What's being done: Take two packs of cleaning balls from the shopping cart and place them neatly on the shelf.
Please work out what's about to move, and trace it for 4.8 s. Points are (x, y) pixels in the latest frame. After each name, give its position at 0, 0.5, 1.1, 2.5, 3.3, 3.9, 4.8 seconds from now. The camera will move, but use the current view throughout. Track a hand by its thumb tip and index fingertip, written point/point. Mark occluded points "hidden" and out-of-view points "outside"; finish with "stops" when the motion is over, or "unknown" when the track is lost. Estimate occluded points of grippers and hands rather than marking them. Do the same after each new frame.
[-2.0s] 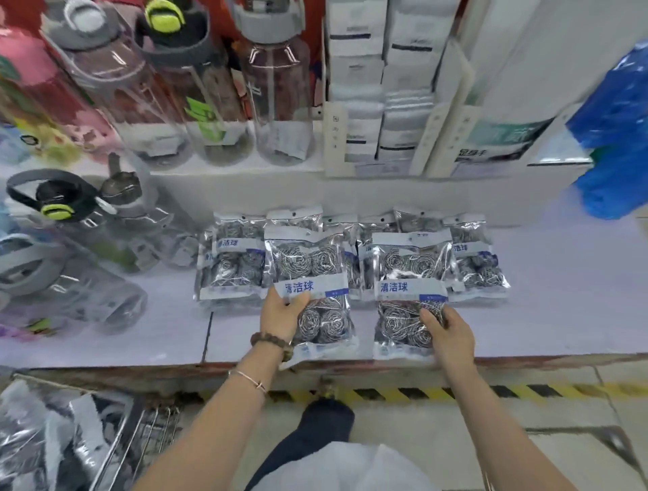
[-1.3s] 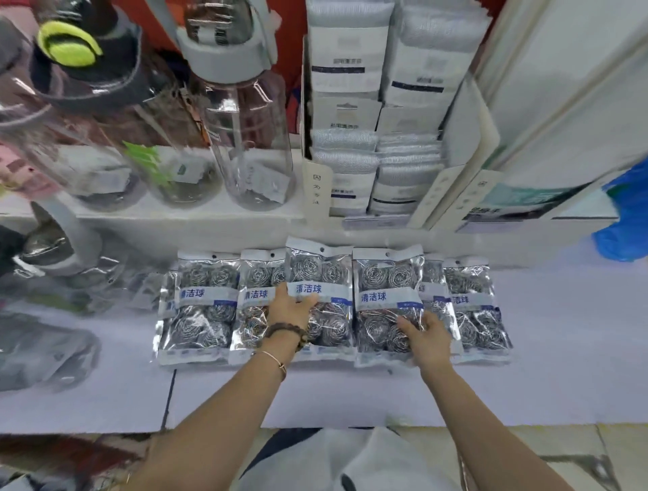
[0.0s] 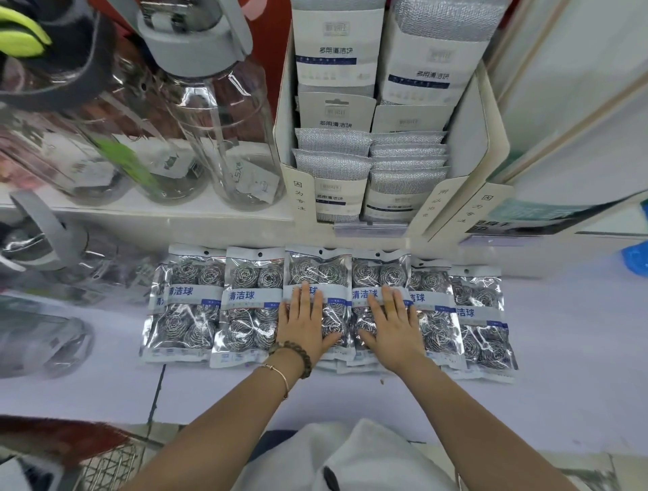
small silver pack of steel scourers: (318, 304) (320, 307) (302, 323) stops
small silver pack of steel scourers: (381, 306) (384, 307) (370, 330) stops
left hand: (342, 327)/(316, 285) (333, 324)/(315, 289) (239, 372)/(210, 350) outside outside outside outside
right hand: (359, 324)/(373, 288) (361, 317)/(368, 285) (273, 343)/(263, 307) outside outside outside outside

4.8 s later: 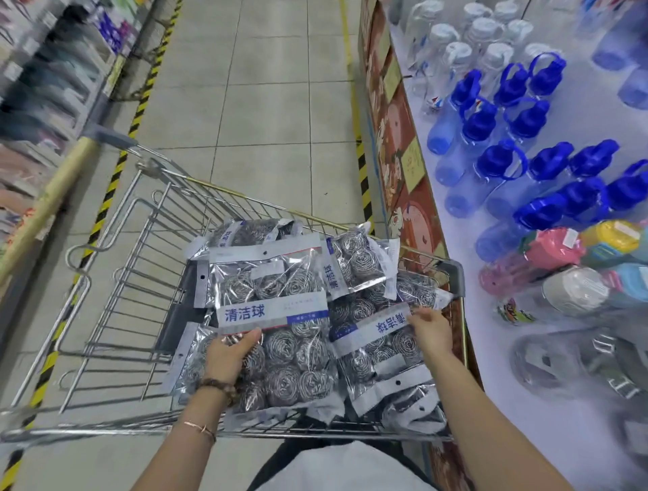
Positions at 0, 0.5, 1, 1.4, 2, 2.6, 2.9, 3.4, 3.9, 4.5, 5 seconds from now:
large silver pack of steel scourers: (273, 324) (280, 328) (303, 329) (334, 334) (450, 455) outside outside hidden hidden outside outside
large silver pack of steel scourers: (380, 349) (371, 349) (415, 351) (490, 395) outside outside hidden hidden hidden hidden hidden
left hand: (263, 331)/(253, 327) (270, 333)/(256, 330) (291, 331)/(281, 327) (325, 326)/(315, 316) (448, 434)/(439, 409) outside outside unknown
right hand: (404, 316)/(411, 315) (363, 325)/(376, 333) (425, 331)/(435, 334) (514, 385)/(553, 390) outside outside unknown

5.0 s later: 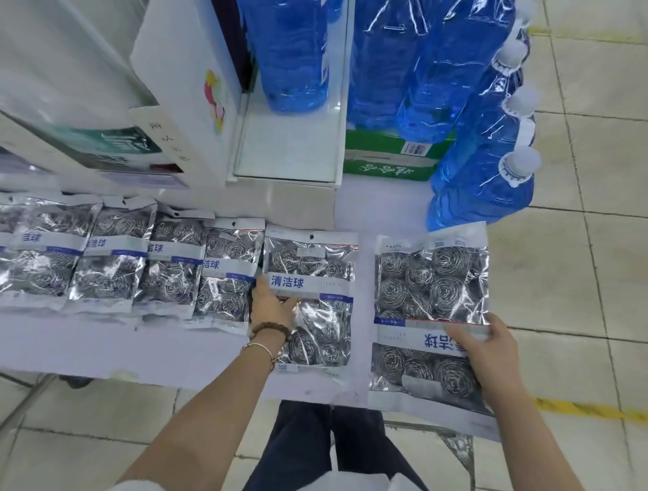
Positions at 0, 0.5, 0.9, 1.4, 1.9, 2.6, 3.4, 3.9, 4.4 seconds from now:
large silver pack of steel scourers: (431, 324) (383, 341) (371, 307) (404, 304) (399, 307) (402, 301) (402, 301) hidden hidden
left hand: (296, 297)/(264, 274) (373, 319)/(408, 263) (366, 298)/(352, 286) (385, 308)/(363, 297) (373, 314)/(352, 291) (352, 324)/(335, 277) (205, 391)/(186, 372) outside outside
right hand: (438, 319)/(478, 306) (378, 330)/(391, 313) (463, 266)/(475, 253) (430, 321)/(433, 328) (426, 331)/(441, 323) (384, 335)/(403, 289) (264, 345)/(250, 309) (43, 466)/(26, 434) outside

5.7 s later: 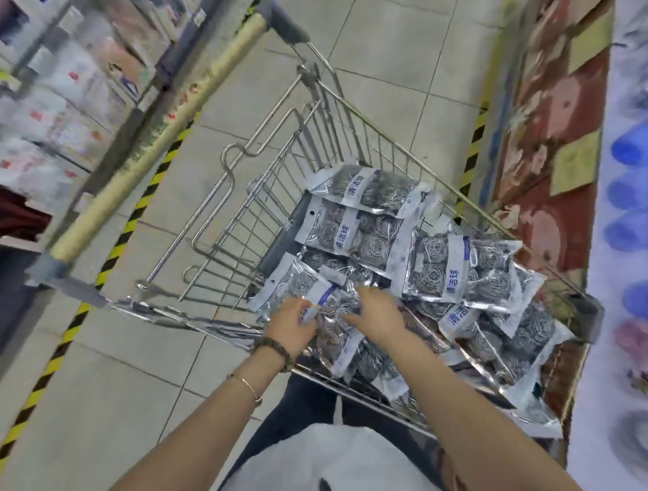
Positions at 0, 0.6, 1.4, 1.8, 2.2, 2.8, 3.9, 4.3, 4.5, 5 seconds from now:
small silver pack of steel scourers: (339, 319) (321, 276) (262, 288) (253, 287) (273, 282) (417, 313) outside outside outside outside
small silver pack of steel scourers: (294, 294) (294, 294) (317, 315) (316, 322) (359, 280) (572, 424) outside outside outside outside
left hand: (318, 313)/(311, 298) (308, 291)/(283, 280) (273, 291)/(266, 291) (264, 289)/(255, 284) (276, 287)/(267, 276) (447, 312)/(413, 285) outside outside outside outside
right hand: (341, 316)/(356, 285) (344, 308)/(356, 296) (327, 324)/(328, 291) (315, 314)/(322, 302) (369, 290)/(382, 281) (531, 406)/(550, 418) outside outside outside outside

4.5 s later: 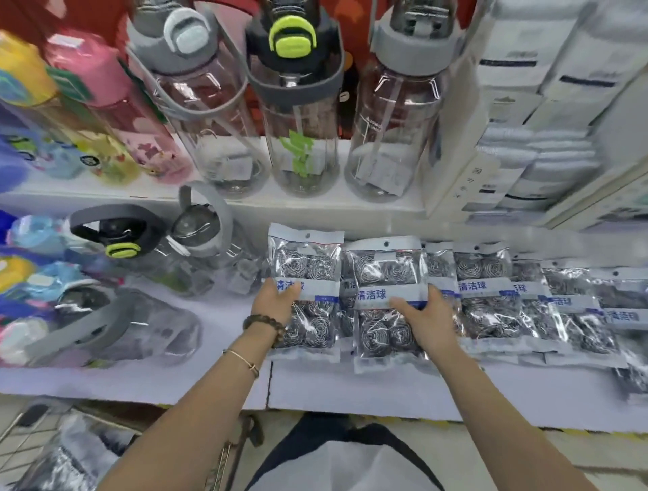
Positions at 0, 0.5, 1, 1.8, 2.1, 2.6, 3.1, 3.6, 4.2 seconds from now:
small silver pack of steel scourers: (390, 302) (370, 292) (369, 289) (369, 289) (369, 289) (369, 289) (369, 289) hidden hidden
left hand: (298, 280)/(277, 282) (298, 274)/(273, 273) (325, 297)/(301, 263) (339, 298)/(316, 274) (328, 298)/(318, 268) (287, 337)/(277, 312) outside outside outside
right hand: (391, 299)/(405, 296) (371, 281)/(392, 278) (352, 297)/(372, 262) (340, 302)/(352, 266) (349, 301)/(358, 268) (341, 314)/(332, 289) (245, 430)/(222, 409) outside outside

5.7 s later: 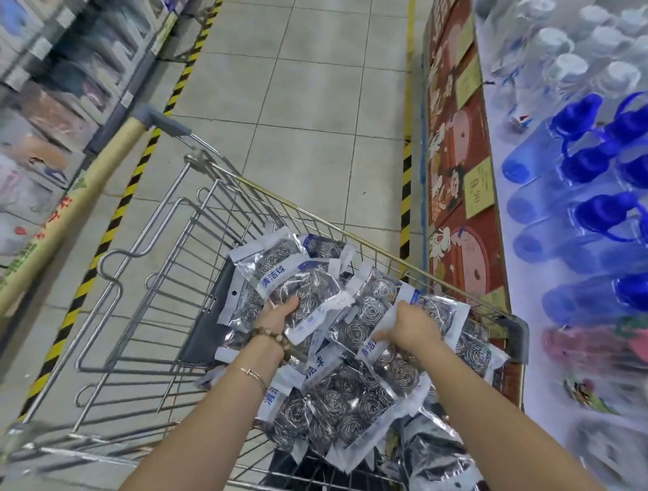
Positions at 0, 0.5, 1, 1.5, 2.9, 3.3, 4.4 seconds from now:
small silver pack of steel scourers: (291, 281) (292, 307) (318, 343) (426, 466) hidden hidden hidden
small silver pack of steel scourers: (377, 319) (401, 332) (426, 370) outside hidden hidden outside
left hand: (306, 291)/(286, 302) (292, 335)/(282, 309) (319, 344)/(291, 310) (406, 436)/(388, 382) outside outside outside
right hand: (370, 334)/(395, 312) (402, 317)/(437, 312) (432, 363)/(451, 366) outside unknown

